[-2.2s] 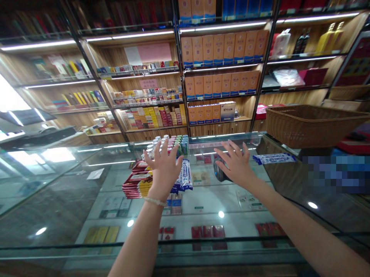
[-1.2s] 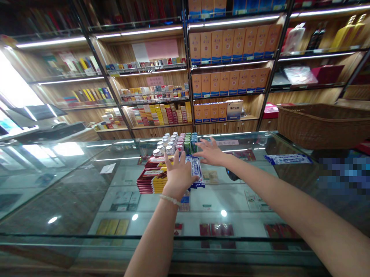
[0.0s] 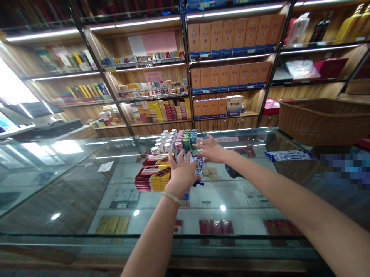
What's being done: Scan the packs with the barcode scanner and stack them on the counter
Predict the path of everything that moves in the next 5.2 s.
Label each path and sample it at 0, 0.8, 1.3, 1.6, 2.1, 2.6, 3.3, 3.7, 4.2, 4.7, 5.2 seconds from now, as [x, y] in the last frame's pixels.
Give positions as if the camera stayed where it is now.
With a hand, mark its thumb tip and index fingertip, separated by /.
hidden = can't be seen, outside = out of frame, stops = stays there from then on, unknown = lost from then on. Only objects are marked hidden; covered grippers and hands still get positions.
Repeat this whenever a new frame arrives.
blue and white long pack: [199, 167] [208, 155] [224, 150] [228, 150] [231, 148] [233, 145] [234, 149] [234, 148] [234, 149] [234, 151] [230, 147]
left hand: [198, 177]/[196, 168] [202, 163]/[200, 159] [214, 157]/[212, 152] [217, 156]/[214, 151] [218, 153]/[216, 148] [220, 152]/[219, 145] [220, 152]/[218, 152] [222, 152]/[217, 156] [219, 151]/[218, 154] [223, 157]/[222, 149] [218, 154]/[217, 147]
right hand: [204, 161]/[199, 159] [218, 151]/[214, 148] [235, 150]/[235, 144] [238, 151]/[240, 146] [240, 150]/[240, 144] [243, 148]/[243, 142] [245, 149]/[245, 150] [243, 150]/[242, 143] [242, 151]/[242, 145] [240, 153]/[241, 147] [235, 157]/[236, 138]

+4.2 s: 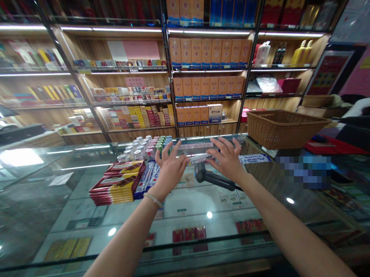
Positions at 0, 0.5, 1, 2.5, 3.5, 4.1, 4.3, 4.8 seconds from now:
blue and white long pack: [199, 158] [199, 159] [196, 155] [185, 150] stops
black handheld barcode scanner: [213, 178] [213, 178] [213, 178] [218, 160] [210, 175] [210, 175] [210, 175] [213, 165]
left hand: [187, 159]/[187, 162] [191, 165]/[190, 157] [187, 162]/[186, 156] [174, 158]/[173, 153] stops
right hand: [208, 159]/[208, 153] [207, 160]/[207, 155] [202, 165]/[203, 147] [210, 167]/[210, 156] [196, 182]/[197, 166] [197, 182]/[197, 165] [196, 183]/[198, 165] [207, 171]/[207, 160]

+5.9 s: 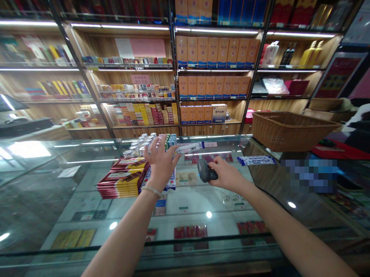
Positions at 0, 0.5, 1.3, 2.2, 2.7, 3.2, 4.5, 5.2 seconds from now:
blue and white long pack: [189, 147] [189, 147] [197, 151] [205, 156] [206, 156] [206, 157] [235, 150] [254, 152]
left hand: [179, 154]/[178, 149] [179, 154]/[178, 149] [185, 157]/[184, 152] [195, 163]/[195, 158] [195, 161]/[194, 153] [194, 161]/[194, 155] [223, 156]/[223, 151] [246, 156]/[245, 153]
right hand: [211, 181]/[209, 171] [210, 183]/[208, 170] [213, 155]/[210, 145] [217, 157]/[214, 158] [215, 157]/[215, 157] [215, 157]/[216, 156] [245, 150]/[246, 145] [265, 153]/[264, 148]

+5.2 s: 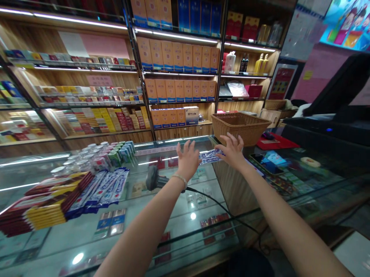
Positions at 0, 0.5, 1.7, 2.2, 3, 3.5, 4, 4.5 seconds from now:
left hand: [199, 160]/[199, 157] [204, 164]/[205, 160] [204, 164]/[206, 162] [205, 164]/[205, 161] [202, 163]/[204, 160] [202, 163]/[202, 151] [202, 165]/[200, 150] [183, 154]/[179, 139]
right hand: [217, 155]/[216, 150] [223, 158]/[221, 155] [223, 161]/[220, 156] [222, 161]/[220, 157] [221, 160]/[218, 157] [215, 160]/[214, 149] [214, 161]/[213, 149] [195, 152]/[194, 140]

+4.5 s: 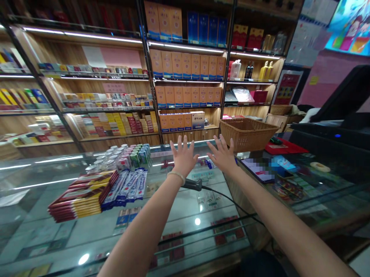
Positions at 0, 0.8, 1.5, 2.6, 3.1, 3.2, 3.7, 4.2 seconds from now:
left hand: [198, 155]/[194, 141] [163, 165]/[160, 151] [151, 169]/[149, 157] [124, 188]/[120, 180] [131, 196]/[124, 191] [132, 196]/[125, 191] [133, 198]/[127, 193] [125, 197]/[126, 194]
right hand: [208, 154]/[207, 142] [175, 158]/[175, 147] [171, 165]/[172, 155] [144, 169]/[144, 159] [146, 178]/[139, 173] [146, 179]/[139, 175] [142, 180]/[136, 179] [146, 178]/[143, 176]

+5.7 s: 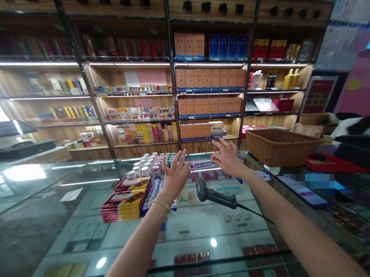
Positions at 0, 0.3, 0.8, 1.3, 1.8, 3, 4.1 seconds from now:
blue and white long pack: [203, 165] [204, 167] [204, 168] [205, 171] [204, 170] [204, 173] [194, 164]
left hand: [189, 168]/[191, 164] [190, 170]/[192, 166] [191, 172]/[191, 167] [191, 175]/[191, 170] [192, 176]/[193, 171] [194, 179]/[196, 170] [180, 171]/[179, 166]
right hand: [214, 160]/[213, 161] [215, 162]/[214, 163] [213, 171]/[214, 166] [213, 174]/[215, 167] [213, 170]/[213, 170] [213, 172]/[213, 173] [204, 184]/[214, 155]

